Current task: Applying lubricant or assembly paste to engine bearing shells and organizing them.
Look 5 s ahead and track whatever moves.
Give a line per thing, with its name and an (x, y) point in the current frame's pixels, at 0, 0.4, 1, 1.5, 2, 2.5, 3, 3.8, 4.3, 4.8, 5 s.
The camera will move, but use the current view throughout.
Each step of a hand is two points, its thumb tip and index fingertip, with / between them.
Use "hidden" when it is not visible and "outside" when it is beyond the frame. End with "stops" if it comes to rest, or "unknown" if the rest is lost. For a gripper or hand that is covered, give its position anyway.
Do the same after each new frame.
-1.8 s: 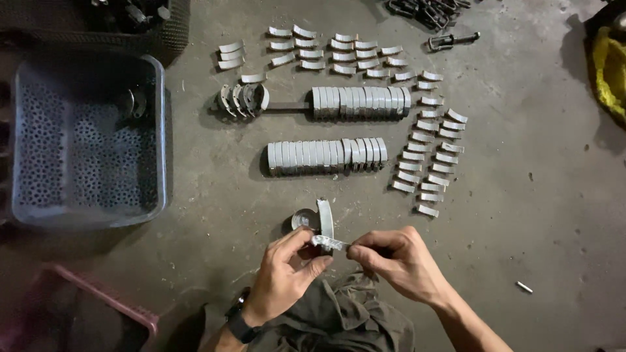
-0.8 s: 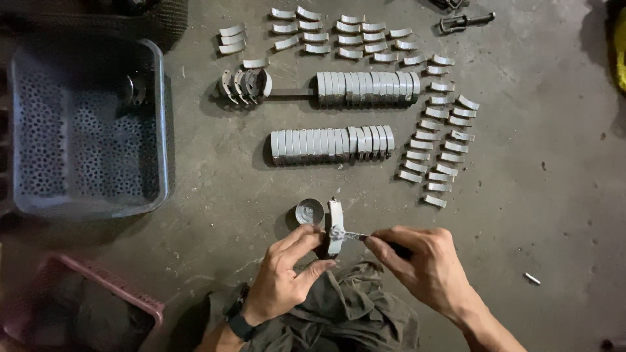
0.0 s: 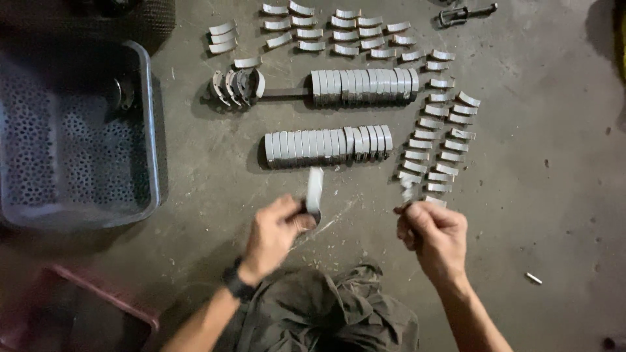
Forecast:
small metal spatula: (407, 201) (368, 220) (341, 228) (328, 213) (346, 219) (339, 254) (352, 265) (361, 242) (401, 202) (368, 201) (353, 194)
curved metal bearing shell: (314, 193) (300, 90) (307, 84) stops
curved metal bearing shell: hidden hidden hidden (114, 107) (238, 198) (317, 249) (311, 250) (331, 265) (295, 176) (300, 83) (297, 81)
left hand: (311, 221)/(313, 213) (301, 110)/(297, 107) (168, 102)/(165, 103) (125, 108)/(116, 102) (259, 232)/(262, 223) (327, 277)/(323, 256) (325, 275)/(319, 255) (321, 290)/(320, 271) (295, 203)/(296, 197) (300, 109)/(292, 101) (293, 117)/(291, 113)
right hand: (413, 208)/(400, 213) (377, 226)/(368, 229) (349, 234)/(350, 239) (332, 223)/(334, 210) (354, 229)/(355, 213) (350, 259)/(349, 264) (364, 274)/(361, 266) (372, 247)/(372, 256) (410, 212)/(397, 222) (373, 209)/(373, 206) (359, 205)/(363, 189)

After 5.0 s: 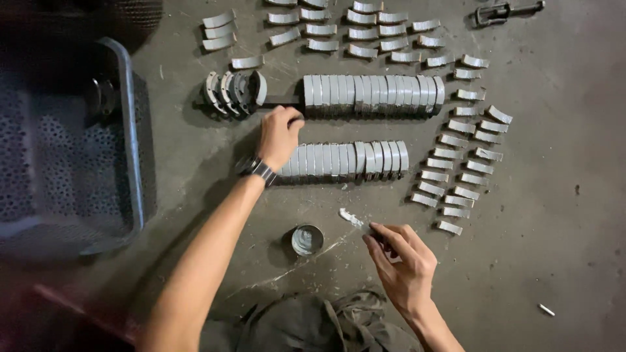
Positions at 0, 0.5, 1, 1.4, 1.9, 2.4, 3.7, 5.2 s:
small metal spatula: (363, 226) (343, 234) (343, 235) (352, 274) (342, 304) (345, 317) (357, 299) (353, 316)
curved metal bearing shell: hidden (62, 89) (65, 93) (262, 316) outside outside outside outside
left hand: (300, 120)/(298, 116) (91, 98)/(81, 91) (112, 123)/(101, 114) (290, 293)/(291, 278) (318, 341)/(312, 310) (324, 347)/(326, 317) (318, 338)/(317, 306) (325, 347)/(319, 315)
right hand: (369, 239)/(374, 222) (349, 245)/(354, 235) (350, 242)/(357, 230) (367, 284)/(362, 287) (354, 314)/(350, 312) (358, 328)/(360, 305) (373, 315)/(368, 307) (377, 327)/(368, 317)

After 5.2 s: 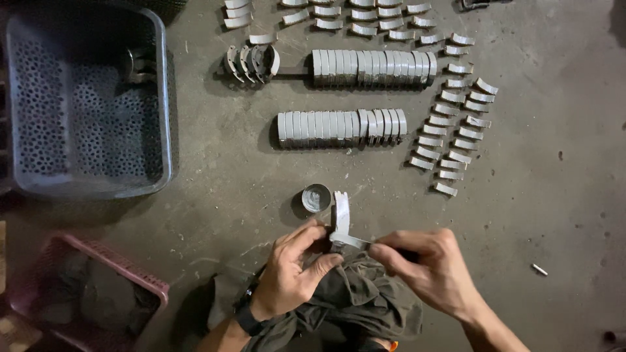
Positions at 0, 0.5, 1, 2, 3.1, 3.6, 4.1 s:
small metal spatula: (362, 244) (365, 242) (372, 228) (375, 200) (369, 197) (340, 221) (333, 215)
small metal cup of paste: (316, 198) (316, 198) (316, 198) (316, 198) (307, 200) (300, 218) (304, 221)
curved metal bearing shell: (341, 219) (338, 216) (345, 237) (293, 69) (302, 68) stops
left hand: (340, 257)/(334, 237) (338, 251)/(333, 230) (337, 269)/(329, 248) (295, 88)/(294, 93) (311, 221)/(277, 176) (266, 195)/(310, 201) (274, 195)/(305, 203)
right hand: (383, 250)/(375, 246) (377, 250)/(376, 243) (385, 233)/(380, 236) (384, 208)/(374, 215) (379, 208)/(372, 208) (361, 234)/(355, 222) (368, 232)/(348, 209)

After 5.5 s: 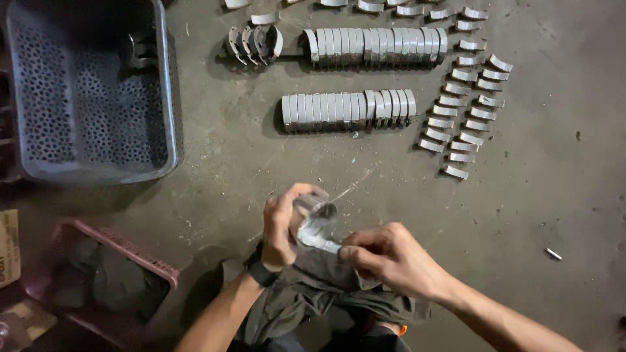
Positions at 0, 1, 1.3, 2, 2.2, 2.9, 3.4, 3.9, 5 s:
small metal spatula: (333, 247) (346, 222) (353, 201) (345, 189) (347, 183) (371, 239) (373, 230) (367, 241) (408, 209)
small metal cup of paste: (314, 219) (312, 189) (315, 199) (312, 204) stops
curved metal bearing shell: hidden hidden hidden hidden (101, 70) (327, 211) (328, 217) (343, 221) (324, 201)
left hand: (307, 223)/(319, 195) (284, 187)/(306, 175) (314, 213)/(303, 177) (121, 64)/(122, 67) (101, 76)/(104, 86) (329, 248)/(329, 228) (329, 254)/(330, 235) (336, 259)/(332, 241) (322, 233)/(325, 216)
right hand: (347, 256)/(345, 264) (350, 237)/(349, 230) (356, 211)/(361, 209) (351, 194)/(359, 186) (355, 185)/(362, 178) (386, 240)/(380, 243) (391, 236)/(387, 238) (381, 249)/(382, 240) (418, 219)/(410, 220)

